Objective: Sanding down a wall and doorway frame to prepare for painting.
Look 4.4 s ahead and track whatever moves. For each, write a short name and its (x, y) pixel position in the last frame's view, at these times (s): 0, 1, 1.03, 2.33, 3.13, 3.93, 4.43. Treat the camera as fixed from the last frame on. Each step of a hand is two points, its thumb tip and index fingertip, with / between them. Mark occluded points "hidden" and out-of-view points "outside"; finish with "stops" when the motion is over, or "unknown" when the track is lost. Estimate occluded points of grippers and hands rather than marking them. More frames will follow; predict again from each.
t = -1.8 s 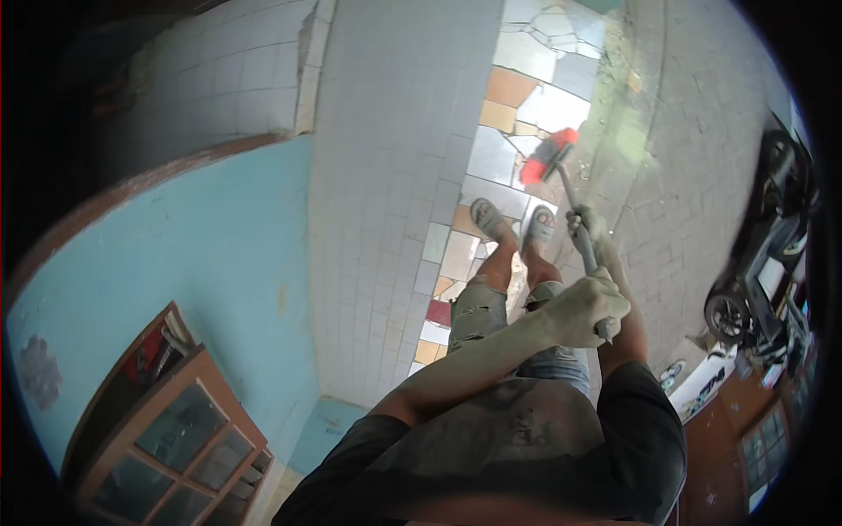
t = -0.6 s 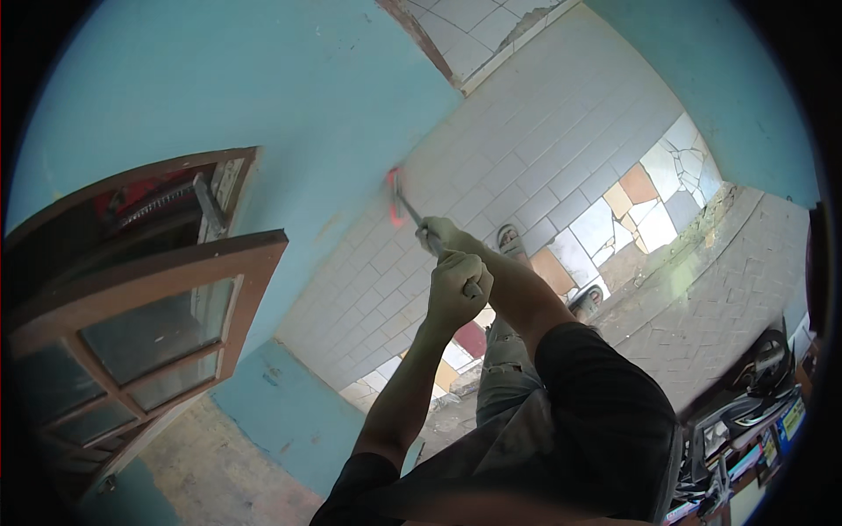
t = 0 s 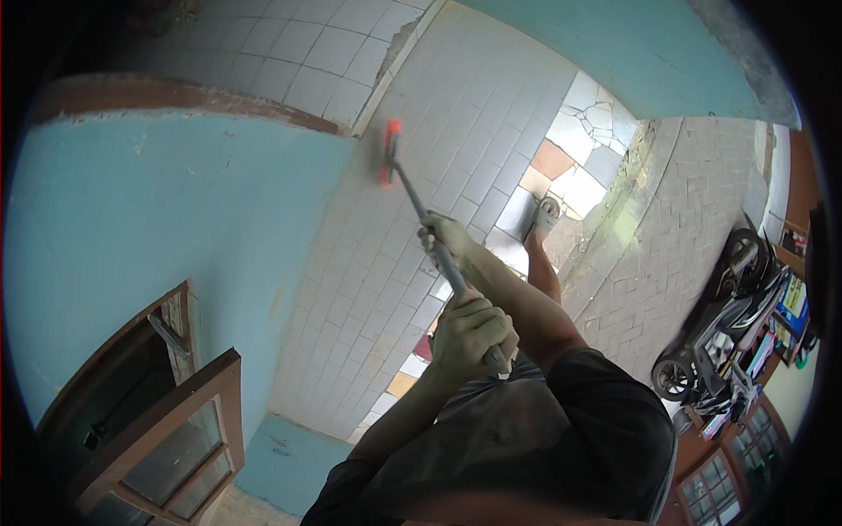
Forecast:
broom with red bristles and grey handle: (413, 197) (665, 168) (665, 158) (679, 257) (667, 226) (689, 228) (680, 213)
left hand: (508, 329)/(491, 337) (711, 245)/(714, 239) (715, 240)/(718, 234) (691, 268)/(689, 260) (691, 218)/(691, 225) (715, 226)/(714, 225) (707, 181)/(705, 180)
right hand: (419, 218)/(419, 219) (620, 180)/(621, 179) (616, 168)/(616, 166) (644, 250)/(643, 249) (627, 209)/(626, 209) (650, 217)/(649, 217) (643, 197)/(641, 198)

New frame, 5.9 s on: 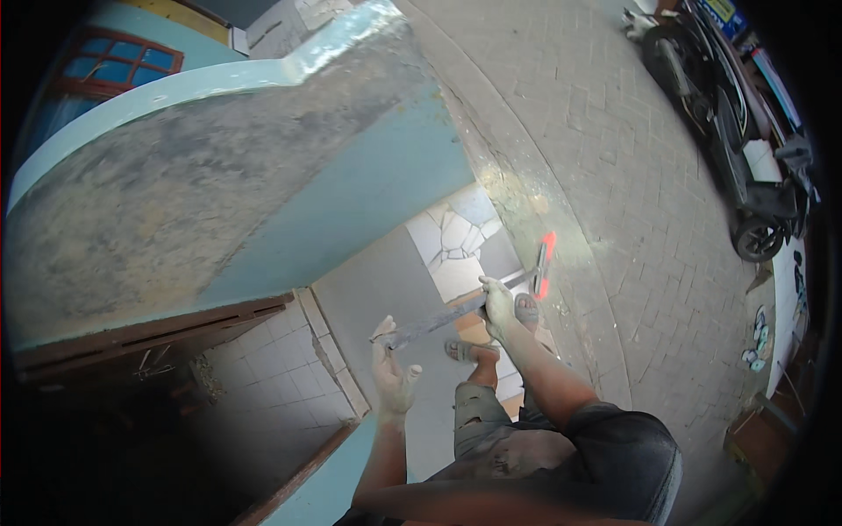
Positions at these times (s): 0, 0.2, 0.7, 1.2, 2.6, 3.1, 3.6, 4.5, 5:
broom with red bristles and grey handle: (508, 283) (456, 273) (324, 238) (256, 303) hidden hidden hidden hidden (199, 520)
left hand: (418, 360)/(393, 327) (396, 415)/(381, 411) (388, 449)/(391, 450) (382, 492)/(388, 494) (301, 509)/(312, 508) outside outside outside outside
right hand: (485, 284)/(478, 276) (465, 261)/(455, 262) (318, 250)/(314, 257) (257, 295)/(264, 276) (230, 413)/(230, 410) (247, 499)/(250, 495) (240, 482)/(241, 476) outside outside

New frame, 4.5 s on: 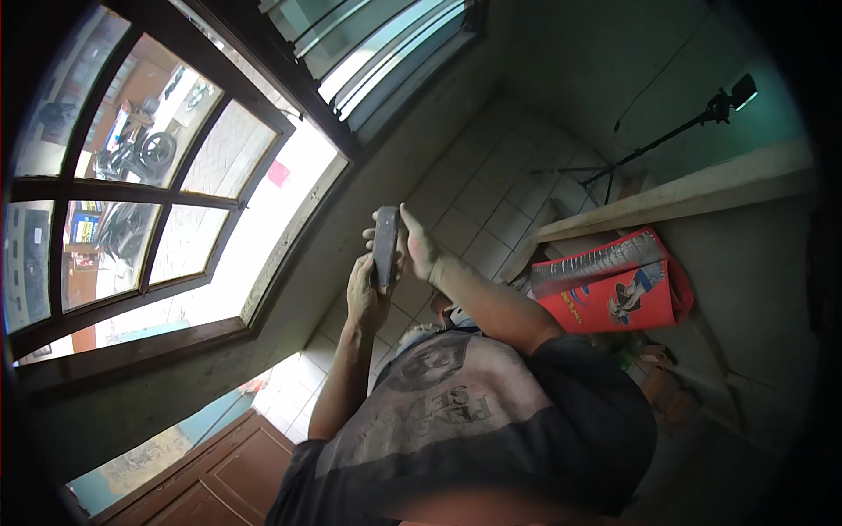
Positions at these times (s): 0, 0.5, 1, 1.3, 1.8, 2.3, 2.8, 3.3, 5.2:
grey sanding block: (384, 247) (382, 323) (375, 293) (381, 236) (253, 297) (235, 331) (112, 413) hidden (91, 415)
left hand: (369, 259)/(380, 253) (397, 336)/(381, 313) (325, 409)/(294, 393) (185, 449)/(156, 445) (73, 397)/(48, 406) unknown
right hand: (406, 203)/(374, 217) (383, 259)/(350, 274) (362, 238)/(336, 256) (380, 201)/(359, 205) (256, 254)/(244, 267) (231, 291)/(222, 299) (90, 395)/(92, 399) unknown

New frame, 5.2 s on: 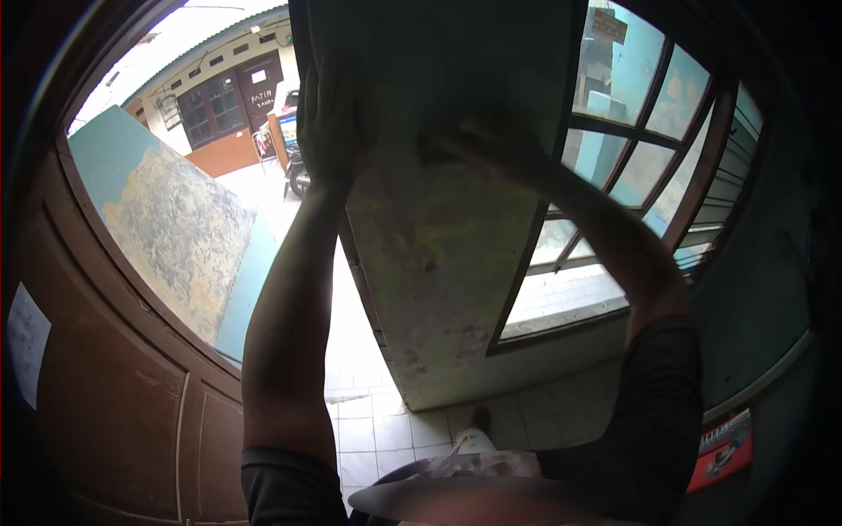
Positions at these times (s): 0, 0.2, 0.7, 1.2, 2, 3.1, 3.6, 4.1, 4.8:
grey sanding block: (454, 146) (550, 40) (558, 59) (565, 78) (438, 252) (446, 241) hidden hidden (465, 180)
right hand: (453, 109)/(457, 88) (495, 24)/(507, 24) (529, 27)/(550, 19) (545, 62)/(560, 47) (438, 234)/(427, 216) (448, 235)/(453, 216) unknown

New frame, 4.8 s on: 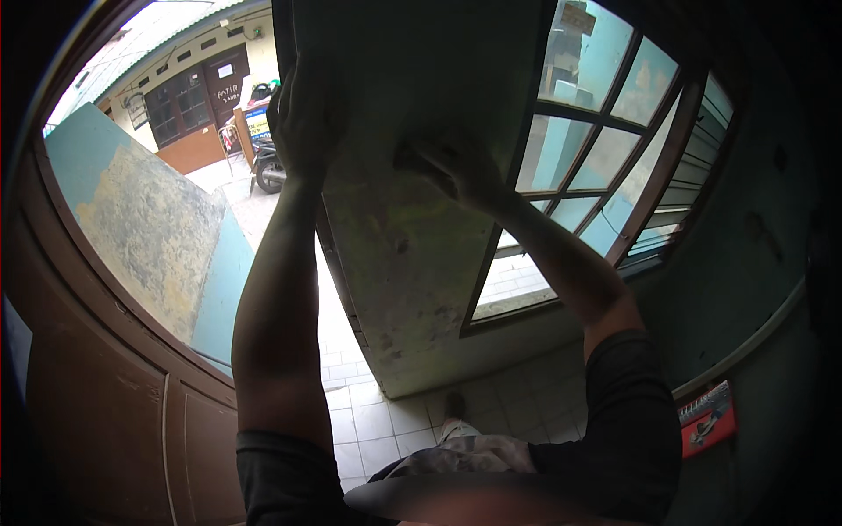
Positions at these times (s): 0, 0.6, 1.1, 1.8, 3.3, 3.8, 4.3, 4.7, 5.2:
grey sanding block: (426, 164) (446, 101) (392, 58) outside outside outside (279, 14) (282, 29) (294, 39)
left hand: (334, 94)/(321, 63) (412, 61)/(430, 68) (352, 33)/(398, 37) outside outside outside outside outside outside
right hand: (422, 169)/(411, 143) (461, 79)/(422, 83) (438, 122)/(447, 88) outside outside outside outside outside outside

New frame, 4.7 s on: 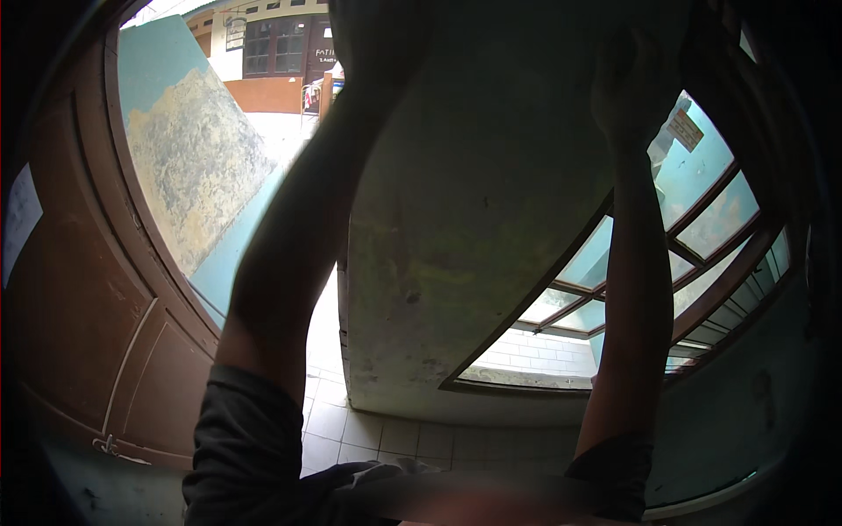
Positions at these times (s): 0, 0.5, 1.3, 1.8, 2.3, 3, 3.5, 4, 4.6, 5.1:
grey sanding block: (384, 26) (394, 43) (409, 71) (392, 34) (388, 38) (411, 166) (474, 34) (413, 70) (594, 90) (473, 92)
left hand: (428, 4)/outside outside (437, 62)/(451, 15) outside (425, 3)/outside (423, 176)/(416, 140) (499, 34)/outside (398, 43)/outside outside outside
right hand: (599, 42)/(630, 28) (608, 45)/(636, 30) (606, 47)/(633, 37) (604, 48)/(632, 38) (600, 51)/(628, 43) (604, 58)/(629, 51) (613, 64)/(635, 50) (425, 55)/(404, 24) (566, 32)/(571, 2) (430, 147)/(432, 117)

